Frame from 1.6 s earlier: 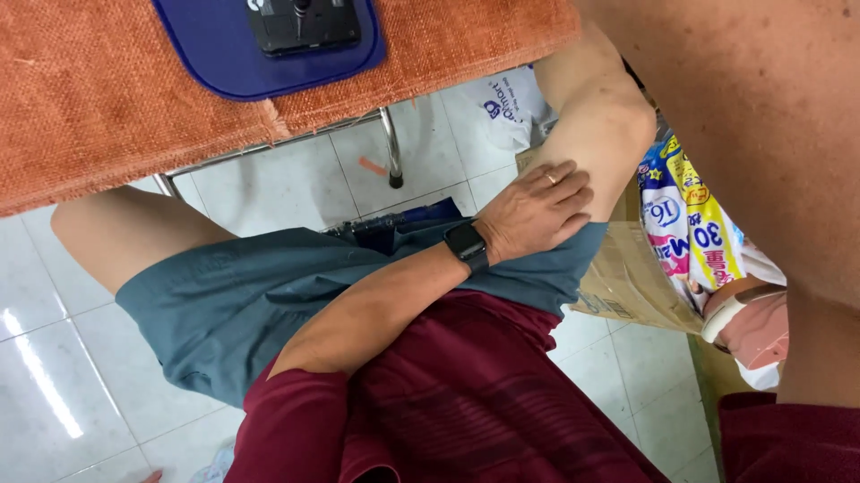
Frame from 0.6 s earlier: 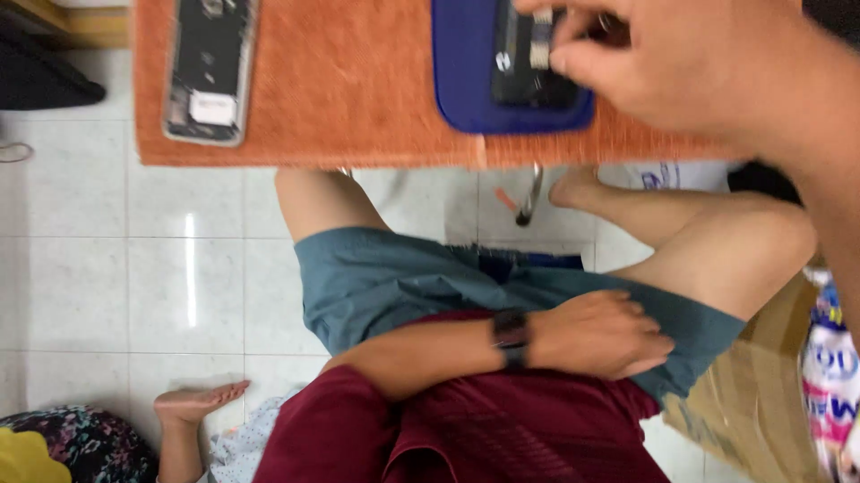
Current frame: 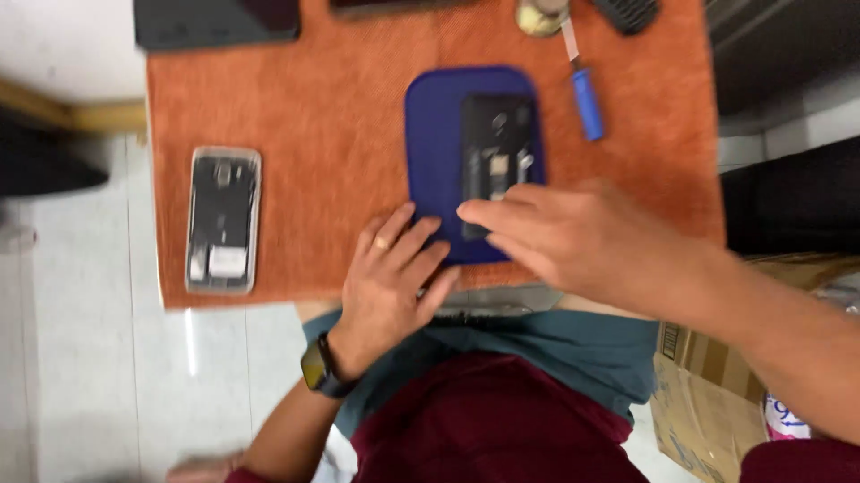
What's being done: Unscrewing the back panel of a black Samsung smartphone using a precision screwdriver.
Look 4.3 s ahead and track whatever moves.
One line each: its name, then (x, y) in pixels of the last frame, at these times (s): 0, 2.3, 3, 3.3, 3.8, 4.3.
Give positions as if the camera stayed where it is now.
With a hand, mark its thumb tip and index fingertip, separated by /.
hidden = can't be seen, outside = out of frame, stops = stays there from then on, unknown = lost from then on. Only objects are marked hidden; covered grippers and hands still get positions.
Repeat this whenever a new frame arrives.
left hand: (457, 266)/(446, 247) (438, 236)/(433, 211) (408, 218)/(398, 208) stops
right hand: (510, 233)/(470, 213) (434, 250)/(438, 246) (507, 250)/(455, 234) (505, 254)/(463, 236) (490, 239)/(469, 217) (500, 245)/(456, 247)

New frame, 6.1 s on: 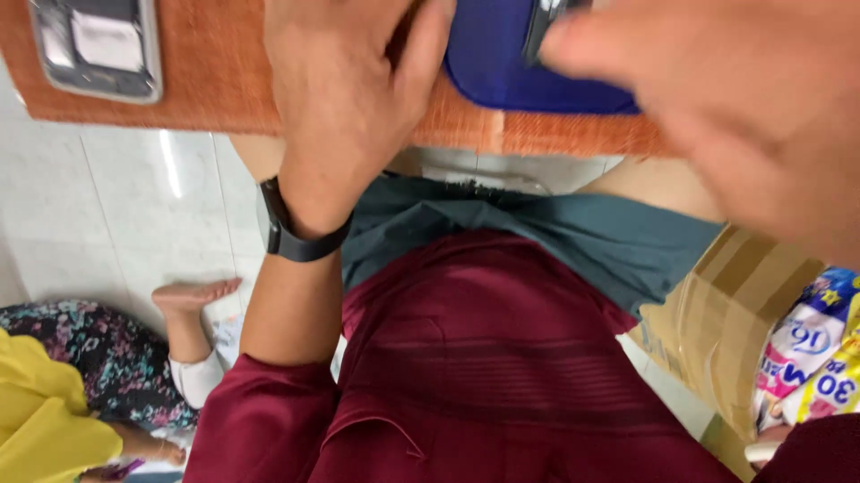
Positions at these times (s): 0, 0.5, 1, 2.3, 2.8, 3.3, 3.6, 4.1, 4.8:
left hand: outside/(423, 13) outside outside outside outside outside (444, 3)/outside (441, 4)/outside (442, 7)/outside

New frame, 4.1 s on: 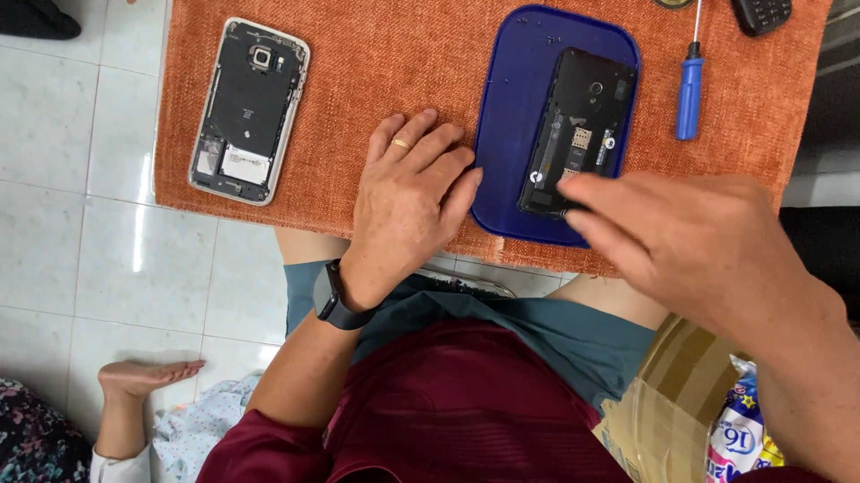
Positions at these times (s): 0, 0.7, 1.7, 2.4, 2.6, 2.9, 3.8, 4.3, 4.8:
right hand: (580, 221)/(569, 186) (590, 221)/(572, 193) (595, 208)/(551, 191) (575, 214)/(566, 166) (591, 209)/(559, 170) (576, 226)/(550, 177) (624, 223)/(578, 187) (618, 219)/(572, 186) (586, 213)/(559, 178)

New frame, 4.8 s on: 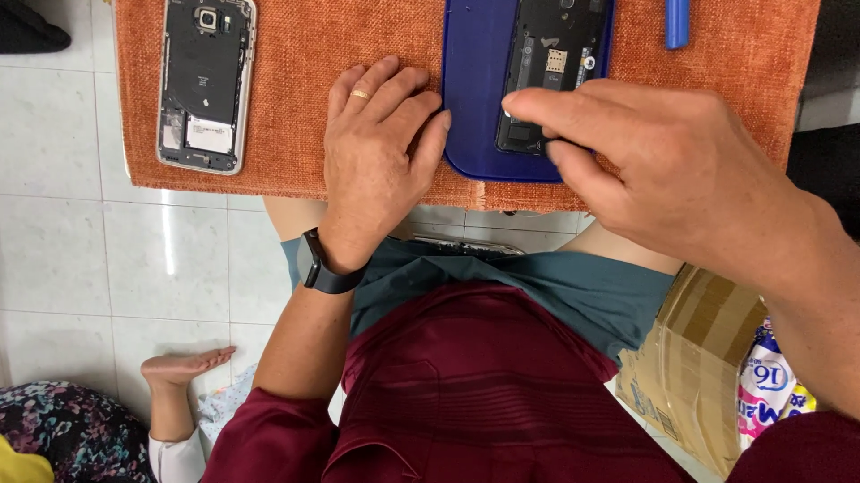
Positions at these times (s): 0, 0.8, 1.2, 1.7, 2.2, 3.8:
left hand: (447, 110)/(439, 97) (447, 107)/(440, 96) (448, 109)/(440, 98) (447, 109)/(440, 97) (448, 108)/(441, 97) (485, 17)/(474, 19)
right hand: (555, 135)/(518, 100) (572, 113)/(519, 81) (581, 126)/(522, 94) (557, 128)/(523, 96) (570, 132)/(524, 86) outside

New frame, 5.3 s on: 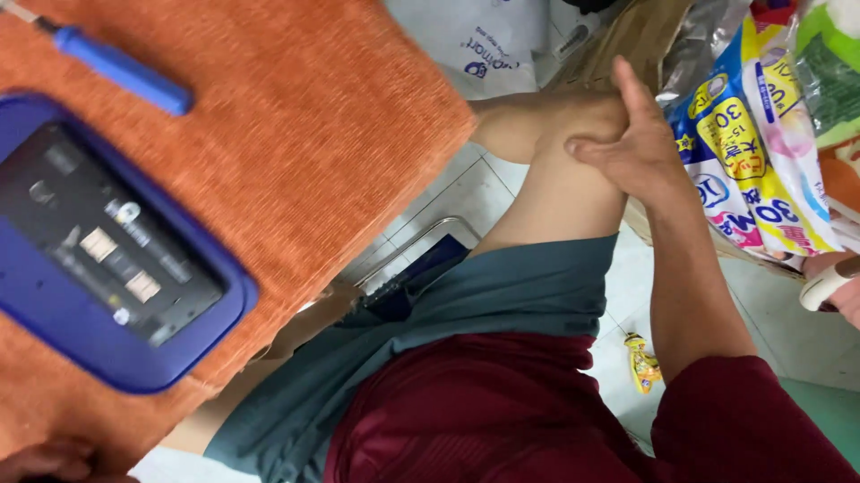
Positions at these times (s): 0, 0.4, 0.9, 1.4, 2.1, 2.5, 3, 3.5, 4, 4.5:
black smartphone with exposed back: (101, 236) (101, 236) (101, 236) (101, 236) (101, 236) (101, 236) (101, 236) (101, 236) (122, 251) (129, 235)
black precision screwdriver: hidden hidden outside outside outside outside outside (392, 451) (178, 296) (189, 287)
right hand: (574, 144)/(617, 60) (539, 138)/(554, 70) (552, 103)/(552, 86) (509, 147)/(505, 145) (587, 213)/(698, 120) (566, 202)/(578, 161) (508, 223)/(517, 210) (414, 426)/(396, 387) (198, 329)/(188, 311) (195, 317)/(181, 303)

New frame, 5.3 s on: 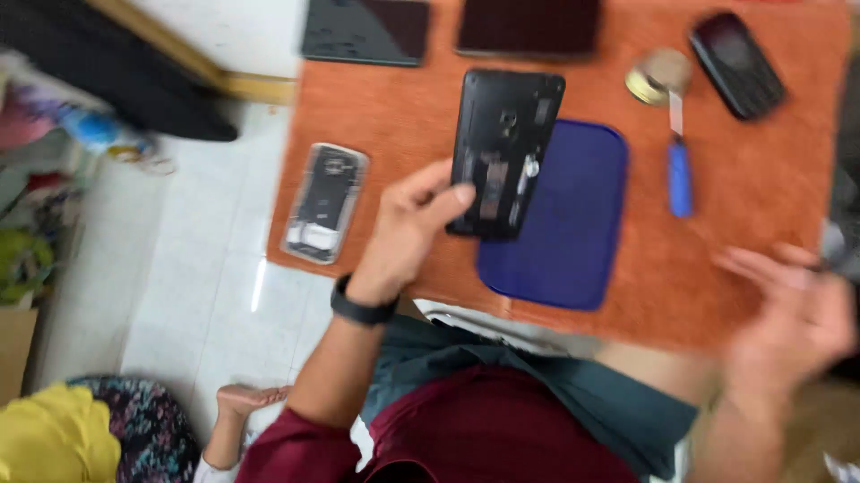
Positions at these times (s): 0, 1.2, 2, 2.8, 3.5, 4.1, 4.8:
black smartphone with exposed back: (504, 154) (449, 42) (442, 46) stops
black precision screwdriver: (822, 263) (796, 243) outside (815, 255) (764, 247) (793, 237) (759, 240)
left hand: (473, 191)/(483, 164) (405, 89)/(416, 51) (402, 89)/(414, 54) (403, 90)/(417, 59) (404, 91)/(418, 58) (404, 92)/(415, 59) (408, 99)/(414, 60)
right hand: (789, 269)/(754, 259) (764, 254)/(765, 243) (816, 256)/(844, 239) (800, 252)/(810, 231) (752, 244)/(754, 220) (755, 248)/(773, 219) (744, 242)/(746, 227)

